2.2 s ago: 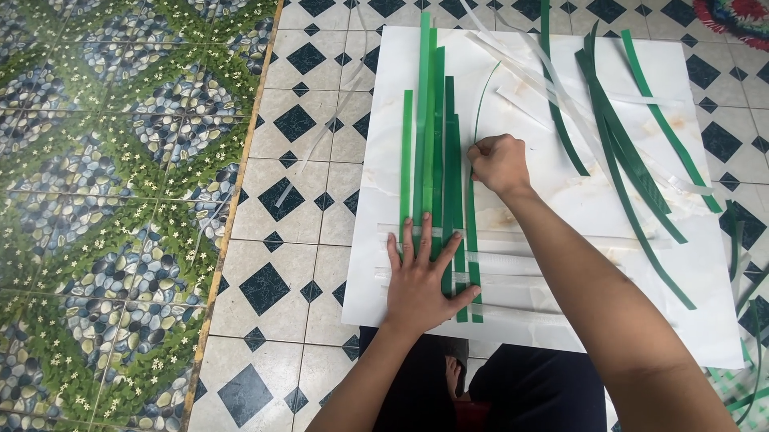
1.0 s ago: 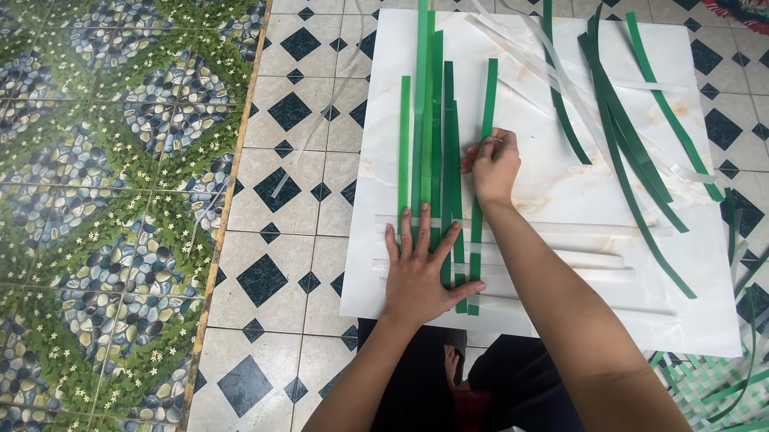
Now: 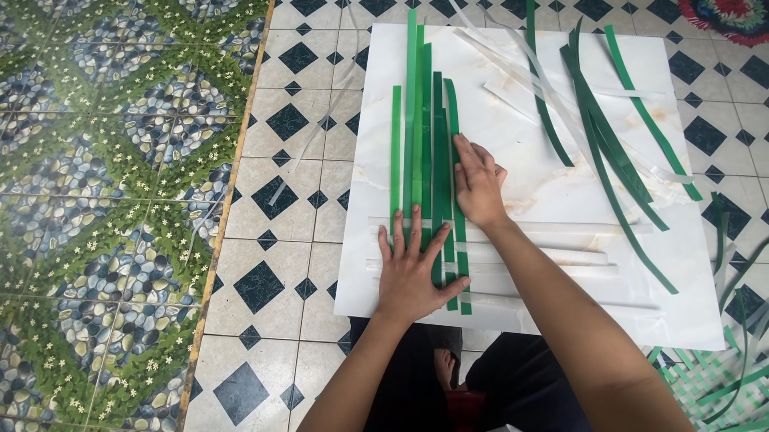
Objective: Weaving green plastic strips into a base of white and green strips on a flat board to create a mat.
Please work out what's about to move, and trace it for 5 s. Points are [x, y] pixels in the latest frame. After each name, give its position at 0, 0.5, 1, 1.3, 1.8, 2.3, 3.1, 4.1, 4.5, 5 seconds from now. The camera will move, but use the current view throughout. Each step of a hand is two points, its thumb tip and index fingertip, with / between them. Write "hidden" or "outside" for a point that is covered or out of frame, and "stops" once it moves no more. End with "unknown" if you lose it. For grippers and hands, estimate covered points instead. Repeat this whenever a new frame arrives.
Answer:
curved dark green plastic strip: [535, 74] [535, 74] [544, 76] [580, 92] [527, 123] [547, 134] stops
long dark green plastic strip: [598, 164] [598, 164] [598, 164] [598, 164] [598, 164] [598, 164] [623, 166] [591, 245] [734, 124] [608, 140]
right hand: [461, 168]/[457, 140] [562, 154]/[571, 138] [559, 167]/[559, 165] [663, 125]/[651, 132] [604, 203]/[600, 200] [741, 178]/[725, 187] [655, 245]/[658, 248] [670, 377]/[658, 395] [717, 265]/[695, 270] [644, 208]/[639, 200]

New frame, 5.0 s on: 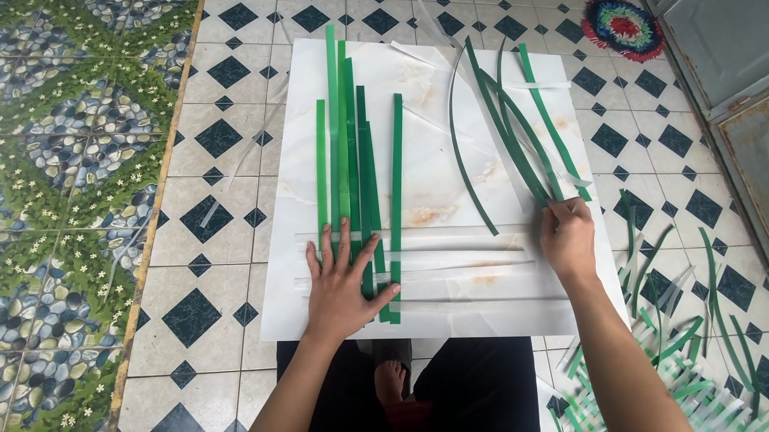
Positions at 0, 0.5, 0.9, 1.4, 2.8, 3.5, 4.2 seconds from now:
long dark green plastic strip: [517, 150] [494, 160] stops
wide dark green plastic strip: [530, 139] [530, 139] [520, 143] [560, 161] [542, 193] [398, 158] [391, 149]
right hand: [555, 210]/[550, 203] [583, 164]/[577, 163] [550, 184]/[544, 186] [603, 241]/[607, 245] [545, 300]/[543, 302] [413, 221]/[406, 217] [409, 236]/[403, 235]

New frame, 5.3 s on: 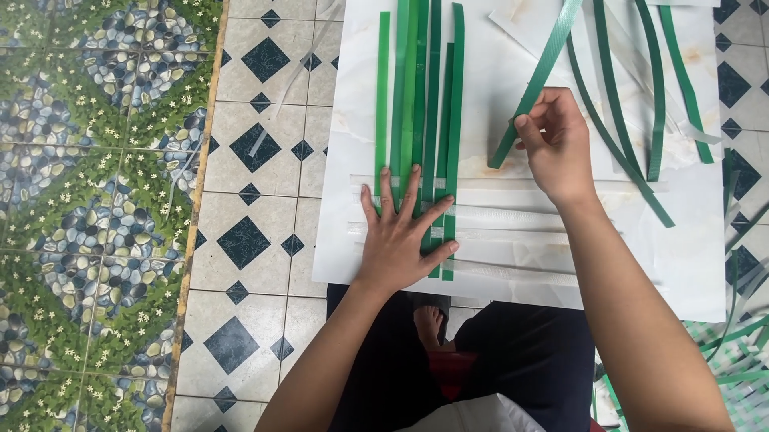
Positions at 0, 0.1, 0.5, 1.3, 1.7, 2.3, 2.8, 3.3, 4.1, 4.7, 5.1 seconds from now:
wide dark green plastic strip: [550, 50] [536, 53] [500, 69] [494, 88] [496, 97] [540, 105] [523, 116] [503, 124] [498, 127] [499, 131] [504, 137]
left hand: [459, 247]/[453, 202] [459, 247]/[454, 202] [461, 248]/[454, 203] [461, 248]/[454, 203] [461, 248]/[453, 203] [465, 245]/[457, 199] [462, 246]/[454, 202] [463, 247]/[454, 203] [463, 248]/[451, 202] [466, 269]/[450, 203] [467, 269]/[452, 203]
right hand: [520, 117]/[527, 108] [515, 118]/[518, 109] [493, 133]/[495, 118] [484, 158]/[490, 138] [496, 169]/[495, 154] [517, 171]/[525, 164] [507, 188]/[512, 174] [500, 175]/[509, 166] [490, 245]/[511, 251] [497, 251]/[510, 252] [504, 250]/[513, 251]

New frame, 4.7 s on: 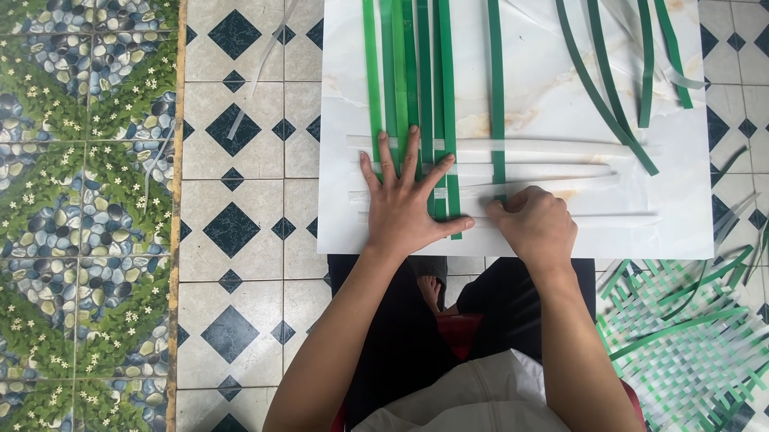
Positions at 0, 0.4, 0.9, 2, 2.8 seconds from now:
wide dark green plastic strip: [497, 84] [501, 91] [504, 106] [463, 103] [481, 95]
left hand: [472, 227]/[452, 161] [473, 227]/[454, 162] [475, 225]/[455, 160] [472, 218]/[456, 158] [463, 191]/[455, 156]
right hand: [500, 207]/[512, 208] [507, 206]/[514, 207] [501, 231]/[504, 235] [466, 235]/[468, 159] [460, 218]/[475, 158]

